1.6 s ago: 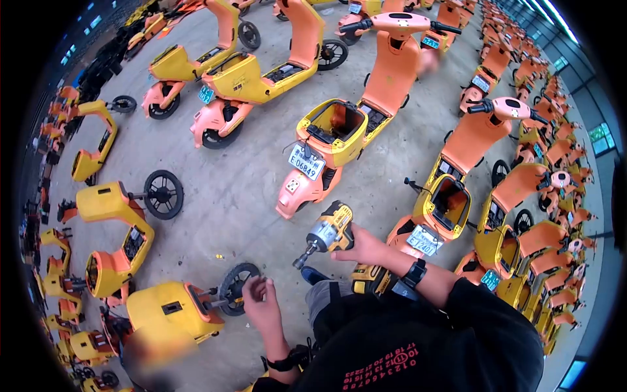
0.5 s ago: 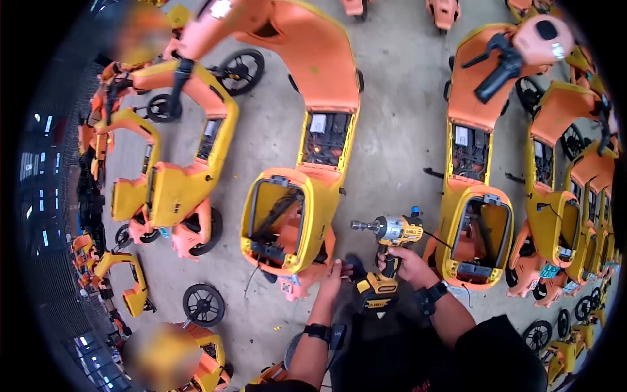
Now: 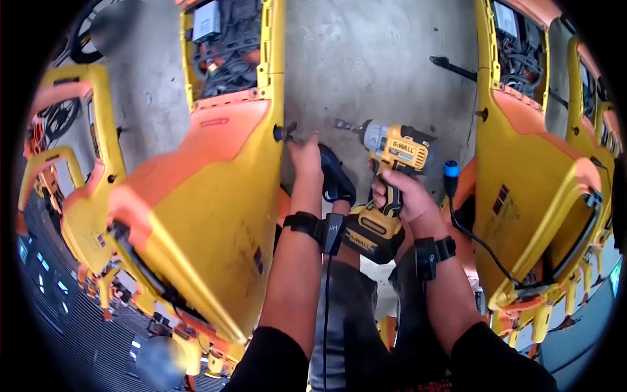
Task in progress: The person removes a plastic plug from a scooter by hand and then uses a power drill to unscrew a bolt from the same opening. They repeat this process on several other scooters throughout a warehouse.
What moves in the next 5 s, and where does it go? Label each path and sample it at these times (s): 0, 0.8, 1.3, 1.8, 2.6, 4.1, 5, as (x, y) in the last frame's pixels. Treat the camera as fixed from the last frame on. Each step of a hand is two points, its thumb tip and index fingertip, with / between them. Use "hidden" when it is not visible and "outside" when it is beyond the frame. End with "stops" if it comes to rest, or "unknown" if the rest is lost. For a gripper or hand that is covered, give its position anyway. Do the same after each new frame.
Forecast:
yellow and black DeWalt cordless impact driver: (394, 162) (347, 143) (346, 139) (346, 140) (378, 143) outside outside
left hand: (314, 130)/(300, 129) (303, 136)/(301, 133) (298, 149)/(293, 138) (307, 153)/(303, 138) (298, 145)/(304, 145) (297, 387)/(300, 383) (271, 378)/(273, 374)
right hand: (387, 167)/(373, 163) (342, 158)/(329, 159) (345, 157)/(339, 159) (345, 162)/(340, 162) (374, 167)/(360, 161) outside outside

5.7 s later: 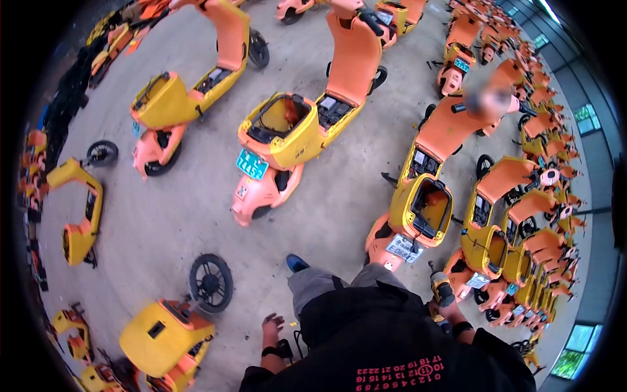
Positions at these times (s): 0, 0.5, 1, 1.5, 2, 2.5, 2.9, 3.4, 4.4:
yellow and black DeWalt cordless impact driver: (442, 290) (408, 271) (378, 204) (293, 197) (240, 200) (221, 147) (207, 85) (199, 73) (208, 115)
left hand: (275, 317)/(275, 312) (238, 271)/(240, 265) (229, 296)/(231, 291) (165, 274)/(168, 271) (141, 254)/(144, 252) (123, 210)/(127, 210) (135, 115)/(138, 116) (184, 105)/(185, 106) (206, 113)/(207, 117)
right hand: (432, 303)/(434, 295) (400, 280)/(403, 276) (370, 215)/(371, 211) (286, 211)/(286, 203) (229, 210)/(237, 205) (212, 157)/(217, 153) (198, 91)/(202, 91) (190, 74)/(193, 75) (203, 114)/(202, 115)

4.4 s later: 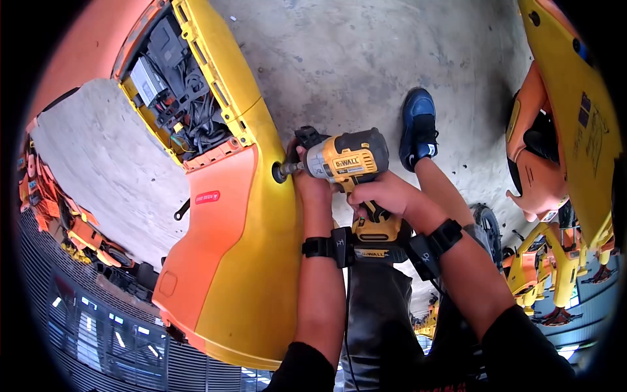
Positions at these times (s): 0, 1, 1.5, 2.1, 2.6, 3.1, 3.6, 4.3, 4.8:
yellow and black DeWalt cordless impact driver: (353, 169) (353, 174) (354, 171) (354, 170) (488, 245) (553, 263) (554, 259) hidden (569, 359)
left hand: (299, 144)/(297, 135) (303, 150)/(300, 140) (304, 154)/(300, 143) (310, 157)/(307, 149) (321, 197)/(317, 183) (286, 179)/(285, 170) (297, 166)/(295, 156) (322, 389)/(323, 379) (403, 348)/(403, 345)
right hand: (354, 196)/(347, 194) (354, 202)/(349, 201) (354, 201)/(348, 200) (359, 199)/(355, 200) (479, 286)/(455, 263) (539, 291)/(534, 264) (543, 285)/(534, 256) unknown

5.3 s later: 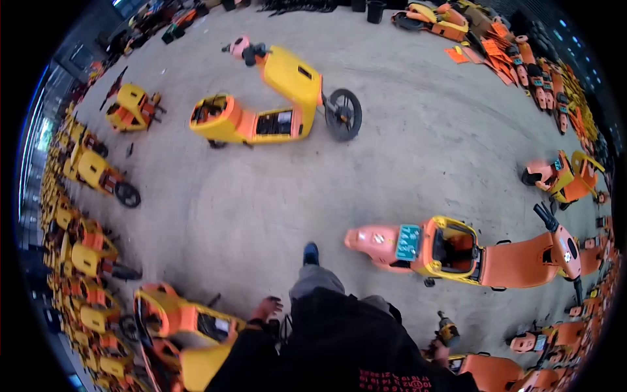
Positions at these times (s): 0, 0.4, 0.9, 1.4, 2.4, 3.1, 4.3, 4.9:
yellow and black DeWalt cordless impact driver: (446, 331) (428, 281) (423, 162) (444, 99) (482, 182) (445, 212) (447, 217) (446, 217)
black scooter pedal crank: hidden hidden (457, 225) (457, 225) (457, 225) (453, 232) (439, 234) (439, 235)
left hand: (279, 300)/(281, 297) (264, 197)/(267, 195) (389, 145)/(398, 138) (446, 114)/(456, 111) (480, 183)/(479, 186) (444, 209)/(445, 216) stops
right hand: (435, 336)/(434, 334) (413, 283)/(413, 283) (412, 165)/(421, 157) (441, 106)/(462, 103) (453, 205)/(452, 215) (455, 231)/(452, 235) (440, 230)/(437, 235) (445, 235)/(435, 233)

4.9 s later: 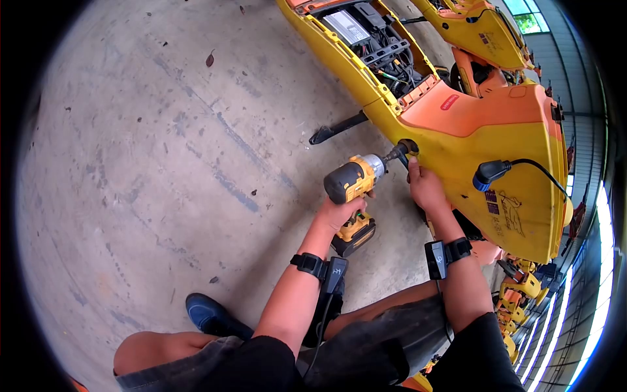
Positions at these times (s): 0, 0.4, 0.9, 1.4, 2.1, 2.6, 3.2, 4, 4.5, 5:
yellow and black DeWalt cordless impact driver: (353, 184) (356, 192) (353, 190) (353, 191) (347, 190) (335, 188) (505, 264) hidden hidden hidden
black scooter pedal crank: (406, 163) (405, 161) (405, 160) (405, 160) (406, 164) (436, 177) (436, 177) hidden hidden hidden
left hand: (364, 201)/(370, 183) (368, 205)/(373, 189) (364, 205)/(365, 192) (365, 205)/(370, 197) (356, 210)/(365, 187) (337, 216)/(357, 198) (459, 357)/(450, 322) unknown

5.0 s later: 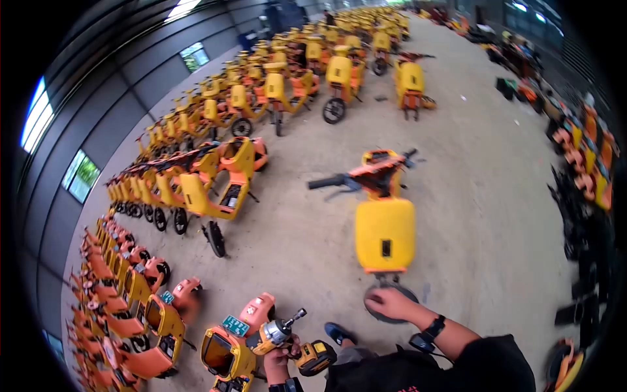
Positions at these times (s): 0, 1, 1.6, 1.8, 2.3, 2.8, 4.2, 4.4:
yellow and black DeWalt cordless impact driver: (274, 337) (188, 217) (243, 151) (265, 136) (327, 149) (351, 173) (357, 183) (361, 188)
left hand: (284, 351)/(289, 331) (195, 218)/(199, 214) (246, 154)/(250, 151) (267, 139)/(271, 137) (327, 152)/(330, 152) (351, 176)/(354, 175) (357, 186)/(360, 185) (357, 190)/(362, 186)
right hand: (371, 304)/(373, 299) (291, 210)/(291, 214) (331, 232)/(331, 236) (311, 217)/(311, 221) (336, 200)/(335, 203) (357, 216)/(359, 221) (369, 216)/(373, 217) (372, 224)/(376, 225)

